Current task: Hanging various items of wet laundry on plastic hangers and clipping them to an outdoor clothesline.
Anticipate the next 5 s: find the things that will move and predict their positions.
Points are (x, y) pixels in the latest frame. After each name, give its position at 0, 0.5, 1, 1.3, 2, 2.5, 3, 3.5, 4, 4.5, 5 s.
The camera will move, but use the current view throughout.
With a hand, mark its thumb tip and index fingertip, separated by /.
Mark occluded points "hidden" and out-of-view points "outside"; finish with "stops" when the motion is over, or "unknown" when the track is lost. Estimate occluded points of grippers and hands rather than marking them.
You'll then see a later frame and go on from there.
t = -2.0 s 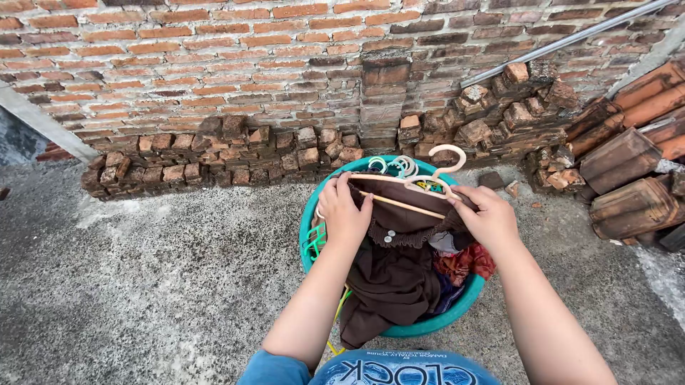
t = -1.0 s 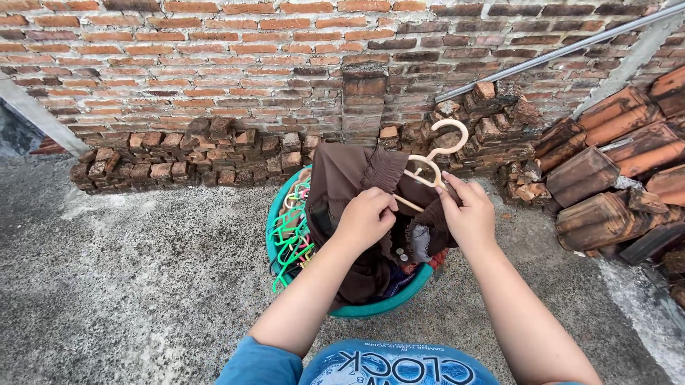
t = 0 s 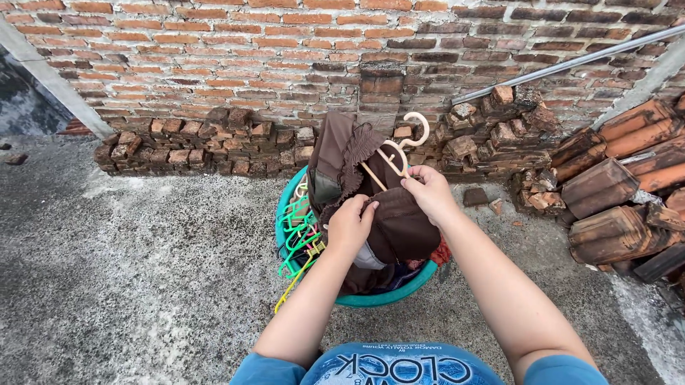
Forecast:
brown trousers: (380, 214) (336, 240) (333, 239) (341, 242) (352, 237) (353, 238) (353, 234) (352, 238) stops
peach plastic hanger: (392, 160) (328, 181) (328, 176) (337, 182) (344, 184) (341, 186) (338, 187) hidden hidden hidden hidden
teal clothespin: hidden hidden hidden hidden (407, 195) (408, 193) (346, 175) (327, 196) (328, 202) (330, 198) (331, 212)
left hand: (375, 204)/(368, 200) (319, 186)/(314, 182) (311, 193)/(308, 192) (317, 196)/(313, 196) (321, 199)/(315, 199) (323, 203)/(317, 203) (327, 210)/(323, 204) (328, 208)/(321, 206) (323, 205)/(319, 205) (323, 206)/(320, 205) (323, 217)/(318, 211)
right hand: (402, 181)/(403, 176) (341, 204)/(345, 196) (335, 190)/(341, 192) (352, 197)/(358, 191) (411, 200)/(414, 196) (417, 194)/(419, 190) (345, 177)/(349, 169) (327, 194)/(326, 191) (329, 198)/(329, 195) (331, 204)/(329, 193) (351, 222)/(359, 221)

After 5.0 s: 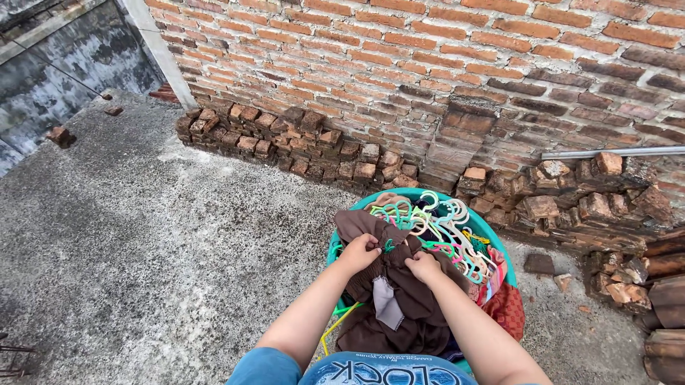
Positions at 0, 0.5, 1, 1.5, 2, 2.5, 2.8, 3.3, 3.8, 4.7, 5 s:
brown trousers: (401, 283) (407, 266) (412, 252) (442, 263) (476, 293) (405, 209) (319, 163) (192, 96) (160, 54) (177, 59) (188, 44)
peach plastic hanger: hidden (398, 208) (421, 191) (492, 204) (540, 226) (454, 83) outside outside outside hidden hidden
teal clothespin: (389, 246) (390, 251) (391, 263) (441, 274) (473, 318) (382, 211) (274, 145) (81, 30) outside outside outside
left hand: (381, 251)/(376, 243) (361, 215)/(359, 205) (366, 207)/(360, 198) (377, 214)/(366, 211) (381, 248)/(372, 244) (256, 259)/(255, 236) (164, 249)/(155, 216) (51, 209)/(45, 186) (54, 197)/(52, 180) (29, 155)/(30, 136) (79, 162)/(83, 144)
right hand: (406, 261)/(414, 262) (423, 231)/(432, 219) (464, 241)/(479, 241) (533, 250)/(550, 252) (615, 297)/(630, 312) (562, 192)/(574, 205) (381, 101)/(399, 116) outside outside outside (167, 33)/(184, 15)

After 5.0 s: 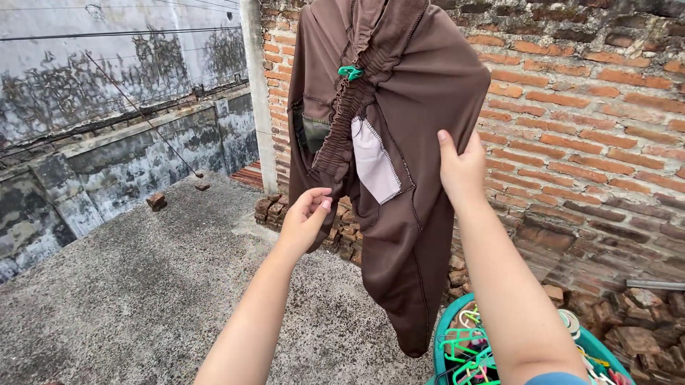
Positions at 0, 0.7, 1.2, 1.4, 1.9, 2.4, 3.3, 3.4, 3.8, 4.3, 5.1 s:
brown trousers: (385, 139) (362, 187) stops
yellow hanger: outside outside outside outside outside outside outside outside outside (562, 363) (569, 347)
bunch of green hangers: (471, 353) (471, 353) (471, 353) (471, 353) (489, 363) (487, 374) (508, 362) (507, 362) (497, 347) (487, 322) (492, 316)
bright pink hanger: hidden (526, 361) (526, 361) (526, 361) (526, 361) (512, 363) (544, 379) (543, 379) (523, 374) (522, 360) (533, 359)
left hand: (328, 203)/(330, 192) (435, 271)/(437, 260) (534, 329)/(531, 311) (539, 338)/(525, 315) (502, 315)/(485, 304) (498, 326)/(472, 313) (522, 326)/(516, 293) (529, 333)/(515, 296) (498, 327)/(485, 315) (495, 344)/(477, 323) (515, 339)/(502, 318)
right hand: (443, 133)/(450, 124) (438, 331)/(437, 311) (620, 365)/(612, 356) (626, 370)/(616, 362) (600, 344)/(592, 341) (552, 375)/(555, 369) outside outside (583, 368)/(582, 365) (589, 341)/(588, 339) (593, 367)/(594, 358)

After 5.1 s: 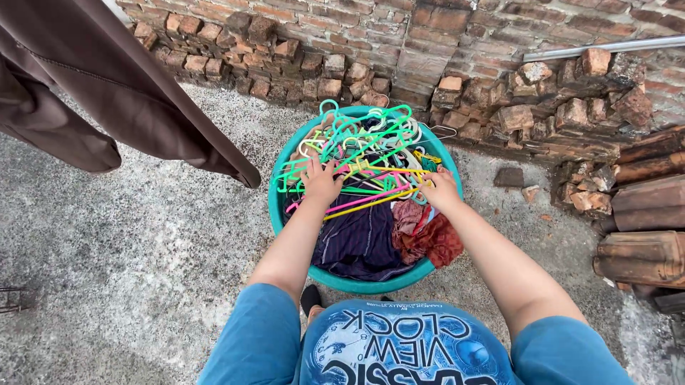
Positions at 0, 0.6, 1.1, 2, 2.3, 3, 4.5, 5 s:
dark purple shorts: (359, 241) (350, 250) (353, 242) (332, 257) (307, 255) (320, 251) stops
yellow hanger: (375, 184) (348, 198) (339, 201) (335, 188) (348, 169) (353, 158) (362, 164) (345, 173)
bunch of green hangers: (353, 150) (325, 161) (324, 165) (321, 164) (359, 145) (385, 150) (384, 135) (371, 140)
bright pink hanger: (359, 195) (318, 212) (310, 204) (297, 216) (311, 181) (312, 175) (326, 162) (311, 167)
bunch of pale pink and cream hangers: (396, 166) (396, 166) (396, 166) (362, 190) (343, 193) (334, 180) (376, 174) (362, 193)
left hand: (342, 180)/(333, 161) (347, 232)/(327, 219) (326, 241)/(325, 232) (306, 276)/(303, 275) (267, 275)/(267, 275) (337, 216)/(312, 197) (370, 176)/(364, 159) (343, 223)/(320, 206)
right hand: (419, 187)/(425, 177) (366, 215)/(365, 203) (355, 223)/(355, 184) (360, 208)/(365, 180) (365, 201)/(380, 176) (370, 207)/(380, 185) (383, 187)/(411, 155) (357, 201)/(377, 154)

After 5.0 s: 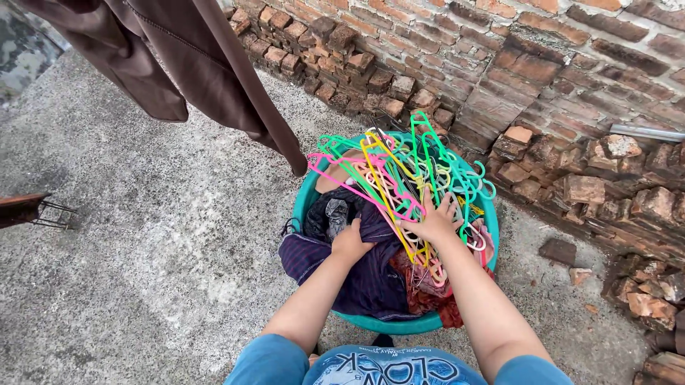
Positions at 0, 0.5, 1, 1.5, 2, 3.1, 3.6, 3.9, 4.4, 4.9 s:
dark purple shorts: (348, 267) (350, 275) (349, 272) (345, 268) (328, 277) (291, 256) (313, 254) (315, 253) (322, 249) (256, 263)
yellow hanger: (394, 198) (405, 200) (401, 203) (416, 197) (407, 204) (384, 192) stops
bunch of green hangers: (428, 171) (430, 170) (436, 178) (447, 178) (452, 188) (442, 193) stops
bright pink hanger: (364, 184) (359, 203) (359, 205) (387, 183) (384, 194) (351, 194) stops
bunch of pale pink and cream hangers: (407, 225) (393, 241) (376, 237) (361, 261) (361, 261) (331, 256) (370, 229) (420, 220) (413, 216) (396, 224)
left hand: (376, 243)/(358, 219) (362, 254)/(363, 240) (361, 247)/(363, 235) (342, 244)/(346, 227) (327, 252)/(336, 241) (269, 225)/(276, 209) (295, 224)/(304, 213) (322, 218)/(332, 206) (321, 204)/(327, 191) (218, 215)/(237, 201)
right hand: (396, 226)/(429, 185) (417, 216)/(435, 189) (410, 204)/(440, 193) (429, 202)/(455, 195) (434, 206)/(444, 202) (381, 256)/(374, 234) (423, 238)/(413, 214) (445, 229)/(440, 223) (387, 220)/(397, 198) (284, 258)/(284, 251)

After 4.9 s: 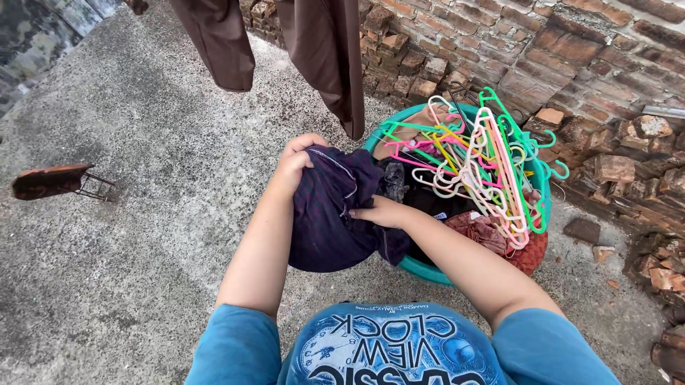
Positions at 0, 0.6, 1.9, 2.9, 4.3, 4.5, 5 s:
dark purple shorts: (337, 212) (286, 191) (297, 215) (277, 200) (318, 210) (342, 200) (350, 184)
bunch of pale pink and cream hangers: (492, 176) (492, 176) (492, 176) (492, 176) (481, 160) (485, 159) (477, 166)
left hand: (310, 162)/(327, 149) (251, 180)/(248, 166) (292, 159)/(279, 132) (213, 170)/(216, 179) (279, 140)/(275, 128) (297, 135)/(293, 127) (310, 130)/(303, 124)
right hand: (351, 215)/(347, 211) (316, 114)/(307, 117) (274, 127)/(279, 128) (327, 111)/(311, 107) (472, 169)/(471, 167) (472, 175)/(474, 169) (487, 131)/(491, 130)

